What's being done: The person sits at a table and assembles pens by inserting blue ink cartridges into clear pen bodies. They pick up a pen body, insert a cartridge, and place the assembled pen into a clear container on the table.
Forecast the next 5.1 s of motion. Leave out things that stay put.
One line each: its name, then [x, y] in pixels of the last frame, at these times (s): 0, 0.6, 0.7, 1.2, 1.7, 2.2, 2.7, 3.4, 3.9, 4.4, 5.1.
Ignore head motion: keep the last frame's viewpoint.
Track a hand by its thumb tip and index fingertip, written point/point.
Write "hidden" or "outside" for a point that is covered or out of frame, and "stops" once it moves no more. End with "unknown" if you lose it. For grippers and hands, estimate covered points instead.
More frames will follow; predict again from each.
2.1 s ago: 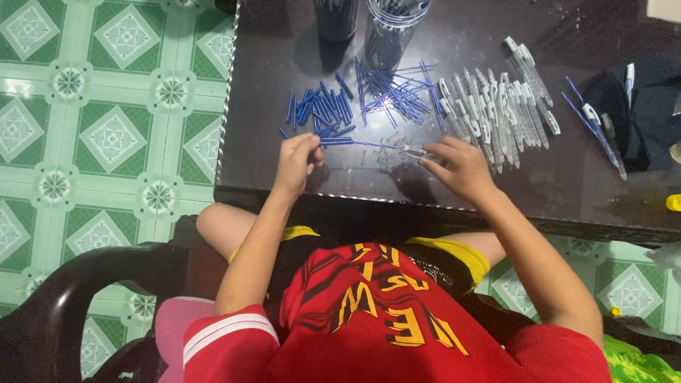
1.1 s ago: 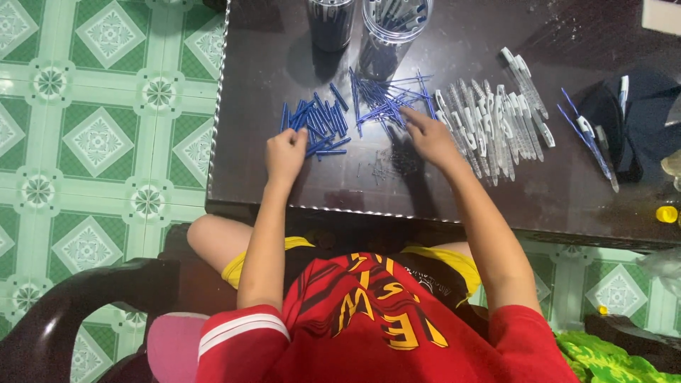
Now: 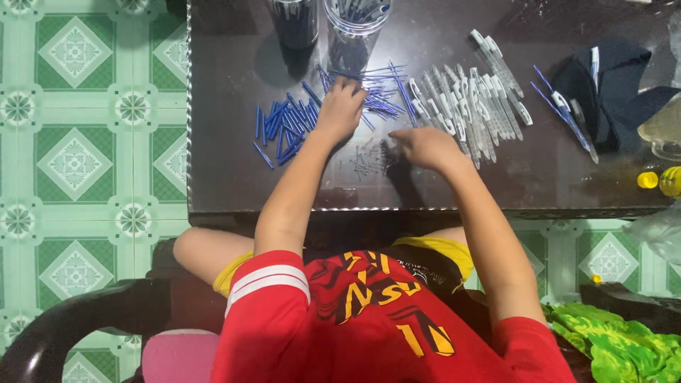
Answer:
clear pen body with white clip: [438, 152] [465, 120] [476, 106] hidden hidden hidden hidden hidden hidden hidden hidden
clear pen with white clip: hidden hidden hidden hidden hidden hidden hidden hidden hidden outside [402, 169]
left hand: [362, 103]/[366, 94] [378, 100]/[375, 101] [376, 98]/[373, 99] [377, 98]/[377, 99] [365, 153]/[359, 150] [355, 107]/[356, 105] [348, 0]/outside [348, 20]/outside [361, 21]/[362, 11] [355, 8]/[336, 5] [399, 180]/[377, 183]
right hand: [405, 147]/[392, 136] [456, 114]/[458, 107] [467, 100]/[471, 94] [459, 107]/[483, 86] [422, 125]/[455, 92] [440, 116]/[463, 93] [447, 110]/[478, 81] [431, 136]/[464, 121] [430, 142]/[449, 133] [415, 146]/[449, 125] [402, 179]/[396, 162]

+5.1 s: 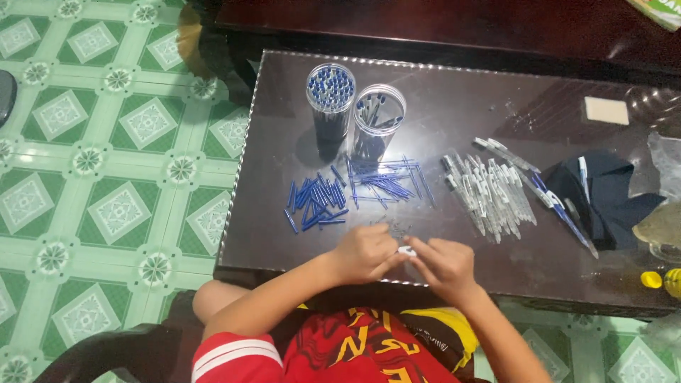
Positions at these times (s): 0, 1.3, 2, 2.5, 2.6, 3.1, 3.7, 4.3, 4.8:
clear pen with white clip: [409, 251] [417, 247] [401, 177] [402, 192] [402, 201] [408, 213] [422, 221] [412, 219] [434, 219]
left hand: [405, 262]/[386, 261] [382, 231]/[374, 248] [388, 170]/[382, 185] [393, 189]/[389, 189] [393, 196]/[383, 196] [394, 196]/[380, 204] [378, 200]/[372, 227] [310, 183]/[310, 201] [356, 204]/[345, 181]
right hand: [409, 260]/[403, 244] [411, 249]/[406, 241] [404, 185]/[399, 181] [399, 193]/[386, 189] [401, 198]/[388, 201] [404, 202]/[395, 209] [414, 219]/[414, 224] [393, 217]/[389, 205] [394, 206]/[384, 196]

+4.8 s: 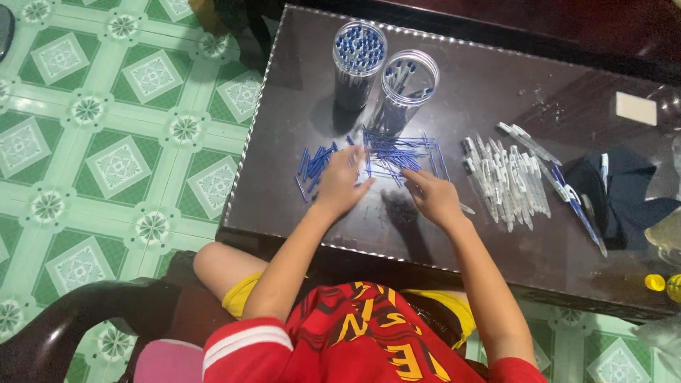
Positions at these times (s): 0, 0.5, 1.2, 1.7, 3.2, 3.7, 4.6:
clear pen with white clip: [449, 201] [475, 219] [472, 206] [511, 168] hidden hidden hidden
clear pen with white clip: hidden hidden hidden hidden [407, 78] [460, 149] [422, 220]
left hand: [369, 178]/[362, 152] [384, 144]/[381, 142] [394, 216]/[381, 193] [411, 207]/[398, 185] [361, 151]/[362, 146] [425, 162]/[433, 131] [380, 228]/[384, 212]
right hand: [409, 184]/[400, 172] [433, 205]/[425, 192] [427, 207]/[421, 196] [498, 164]/[509, 156] [421, 76]/[407, 70] [460, 156]/[462, 135] [464, 208]/[459, 237]

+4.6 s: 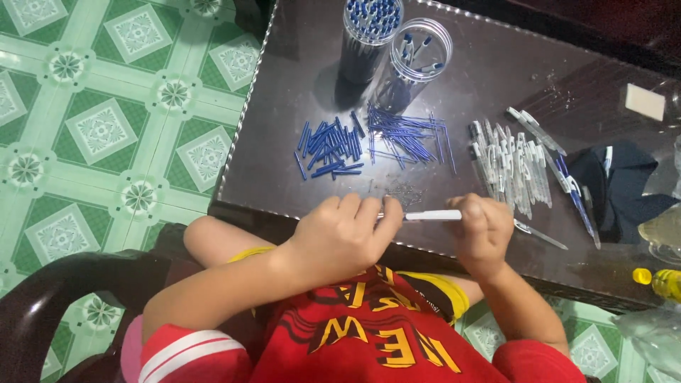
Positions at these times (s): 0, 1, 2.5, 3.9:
clear pen with white clip: [428, 215] [297, 189] [372, 148] [401, 199]
left hand: [384, 222]/[389, 204] [294, 201]/[291, 193] [368, 154]/[373, 154] [394, 186]/[389, 186]
right hand: [474, 205]/[464, 234] [349, 157]/[348, 149] [421, 129]/[422, 113] [404, 191]/[397, 185]

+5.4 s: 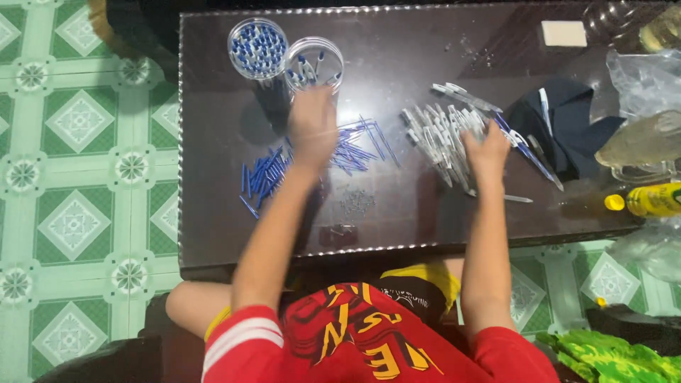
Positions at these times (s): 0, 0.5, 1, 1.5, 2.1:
clear pen with blue cartridge: hidden hidden [359, 205] [362, 227] [339, 216]
left hand: [331, 105]/[337, 94] [295, 76]/[296, 68] [334, 198]/[341, 193] [344, 225]/[334, 234] [293, 220]/[300, 235]
right hand: [467, 130]/[491, 120] [473, 184]/[490, 175] [363, 214]/[376, 184] [380, 213]/[377, 201] [520, 179]/[525, 171]

